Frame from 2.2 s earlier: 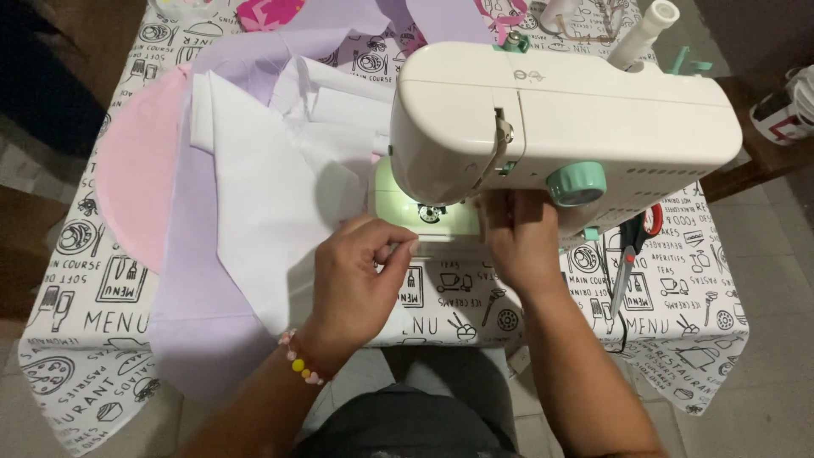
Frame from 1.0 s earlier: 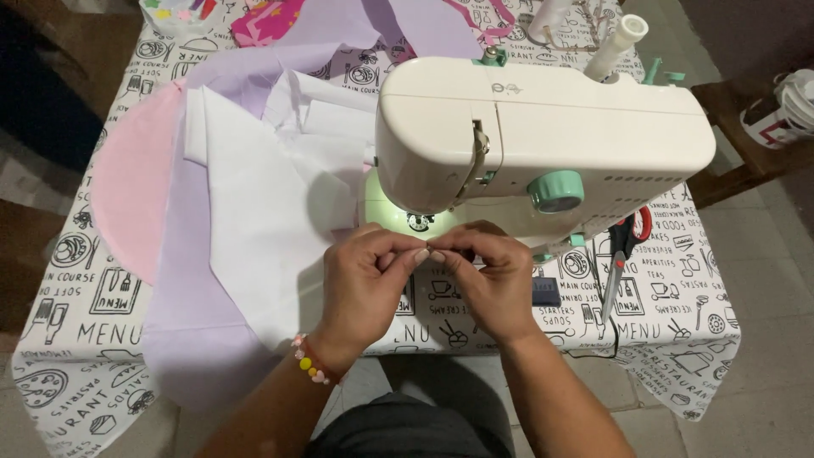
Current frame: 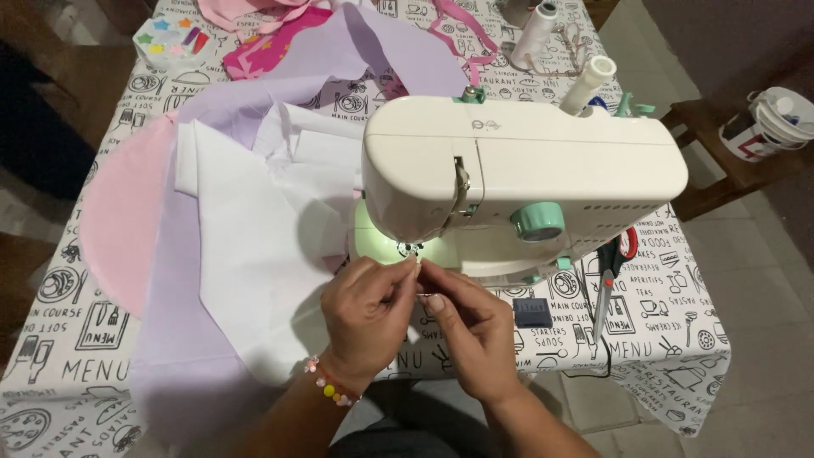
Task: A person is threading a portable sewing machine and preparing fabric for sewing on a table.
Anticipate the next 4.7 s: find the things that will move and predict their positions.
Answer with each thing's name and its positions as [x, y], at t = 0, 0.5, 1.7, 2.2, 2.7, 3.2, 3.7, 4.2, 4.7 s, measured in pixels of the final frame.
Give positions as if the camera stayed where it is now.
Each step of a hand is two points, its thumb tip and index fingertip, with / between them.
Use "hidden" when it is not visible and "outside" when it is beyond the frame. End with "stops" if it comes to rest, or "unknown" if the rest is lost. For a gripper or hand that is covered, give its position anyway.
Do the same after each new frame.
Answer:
small metal bobbin: [421, 291] [422, 292] [423, 271] [414, 249] stops
left hand: [412, 265]/[415, 263] [413, 268]/[413, 264] [420, 274]/[422, 251] [437, 270]/[408, 257] [435, 269]/[403, 266] [436, 269]/[404, 265] [434, 268]/[403, 265] [426, 263]/[399, 280] [426, 263]/[401, 272]
right hand: [432, 300]/[425, 266] [432, 304]/[425, 270] [438, 297]/[427, 254] [436, 273]/[415, 241] [438, 270]/[417, 240] [435, 271]/[416, 237] [436, 269]/[418, 239] [430, 263]/[417, 243] [437, 256]/[430, 253]

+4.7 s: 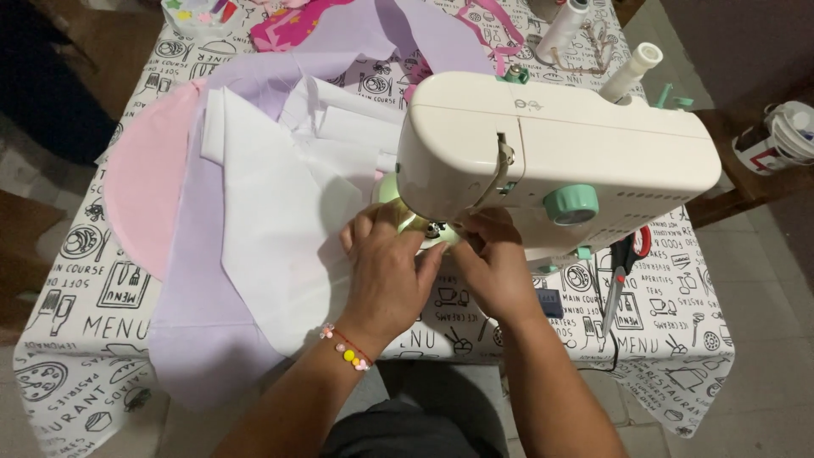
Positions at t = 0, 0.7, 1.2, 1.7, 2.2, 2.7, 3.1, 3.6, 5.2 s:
left hand: [445, 246]/[419, 254] [381, 200]/[377, 204] [409, 211]/[396, 203] [414, 209]/[397, 207] [421, 211]/[409, 205] [390, 203]/[382, 199] [317, 174]/[311, 177] [351, 157]/[345, 163] outside

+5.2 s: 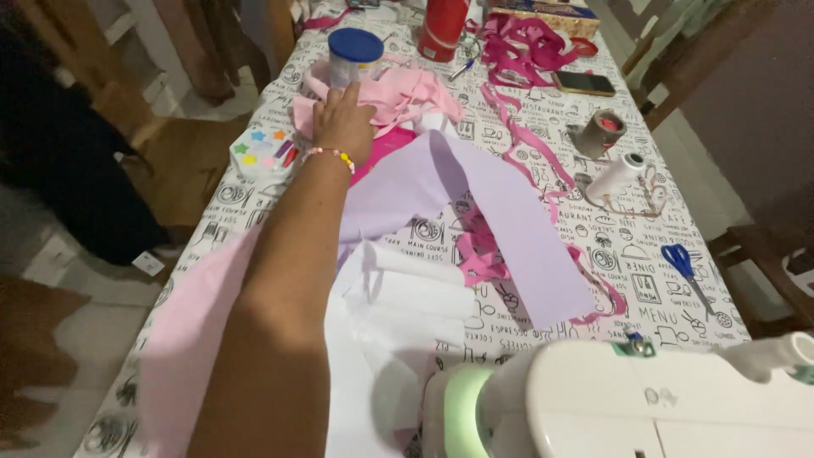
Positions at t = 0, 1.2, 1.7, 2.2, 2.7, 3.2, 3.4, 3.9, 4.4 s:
light pink fabric scrap: [388, 99] [301, 35] hidden outside outside outside outside outside outside
left hand: [368, 127]/[371, 119] [437, 88]/[412, 109] outside outside outside outside outside [373, 353]/[378, 332] [454, 371]/[455, 353]

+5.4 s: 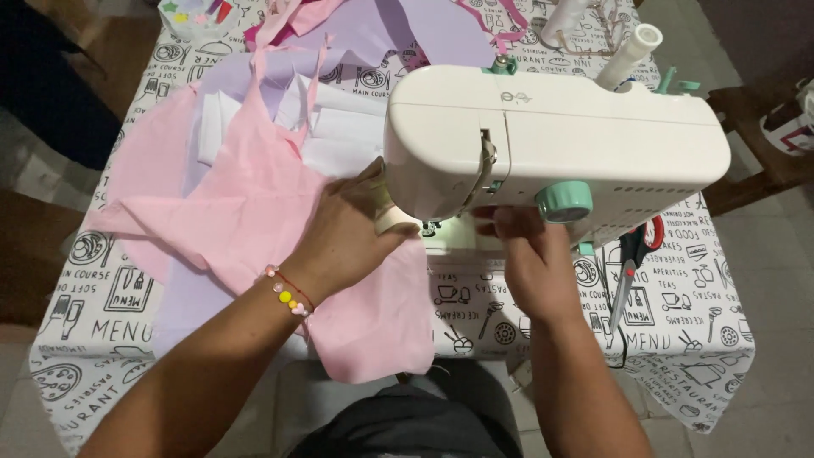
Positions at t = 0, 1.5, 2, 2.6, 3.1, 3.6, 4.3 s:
light pink fabric scrap: [273, 216] [293, 217] [281, 216] stops
left hand: [426, 226]/[407, 180] [424, 234]/[404, 179] [443, 178]/[419, 142] [417, 168]/[398, 151] [394, 171]/[379, 170] [391, 165]/[375, 170] [394, 171]/[396, 160]
right hand: [499, 217]/[471, 216] [545, 281]/[572, 274] [545, 269]/[594, 249] [546, 276]/[605, 253] [490, 324]/[534, 279] [482, 323]/[488, 321] [489, 242]/[480, 226]

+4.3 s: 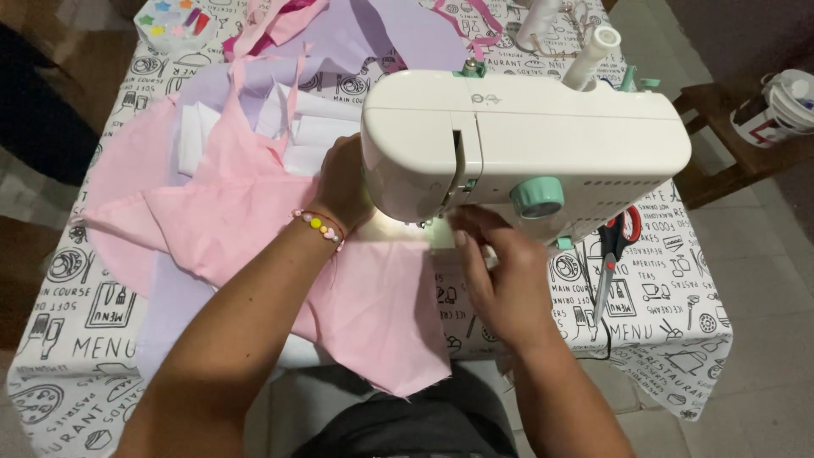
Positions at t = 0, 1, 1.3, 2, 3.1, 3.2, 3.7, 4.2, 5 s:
light pink fabric scrap: [267, 223] [268, 217] [268, 218] [265, 216] [245, 230] [245, 222] [286, 232] [177, 239] [186, 127]
left hand: [378, 172]/[380, 161] [374, 169]/[366, 174] [379, 170]/[384, 156] [348, 156]/[338, 160] [339, 294]/[355, 200] [334, 270]/[348, 243] [369, 125]/[364, 125] [140, 178]/[152, 181] [148, 42]/[114, 46]
right hand: [471, 235]/[462, 220] [680, 187]/[700, 158] [470, 212]/[459, 223] [423, 271]/[421, 242] [335, 253]/[331, 257] [346, 245]/[345, 249] [396, 224]/[394, 220] [279, 316]/[301, 230] [351, 320]/[329, 295]

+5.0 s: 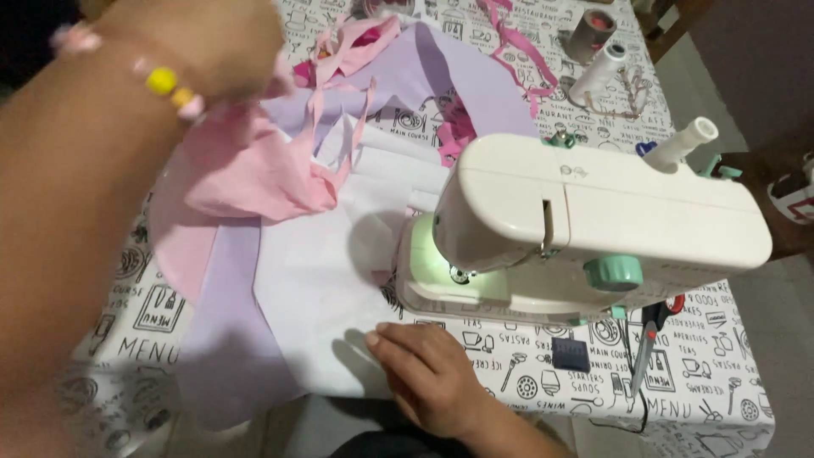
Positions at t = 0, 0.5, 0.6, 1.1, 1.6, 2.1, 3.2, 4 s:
light pink fabric scrap: [261, 159] outside [447, 18] [426, 111] stops
dark blue bobbin cover plate: [570, 354] [570, 354] [570, 354] [570, 354] [570, 354] [545, 392] [456, 294] [456, 279]
left hand: [240, 78]/[206, 76] [411, 17]/[449, 4] [402, 81]/[449, 45] [413, 272]/[421, 257] [418, 229]/[430, 202] [383, 248]/[385, 226] [447, 332]/[426, 210] [457, 319]/[433, 214]
right hand: [389, 367]/[372, 339] [379, 365]/[369, 342] [383, 371]/[372, 346] [427, 394]/[425, 369] [589, 389]/[588, 375] [551, 407]/[554, 391] [461, 318]/[449, 299] [468, 256]/[504, 207]

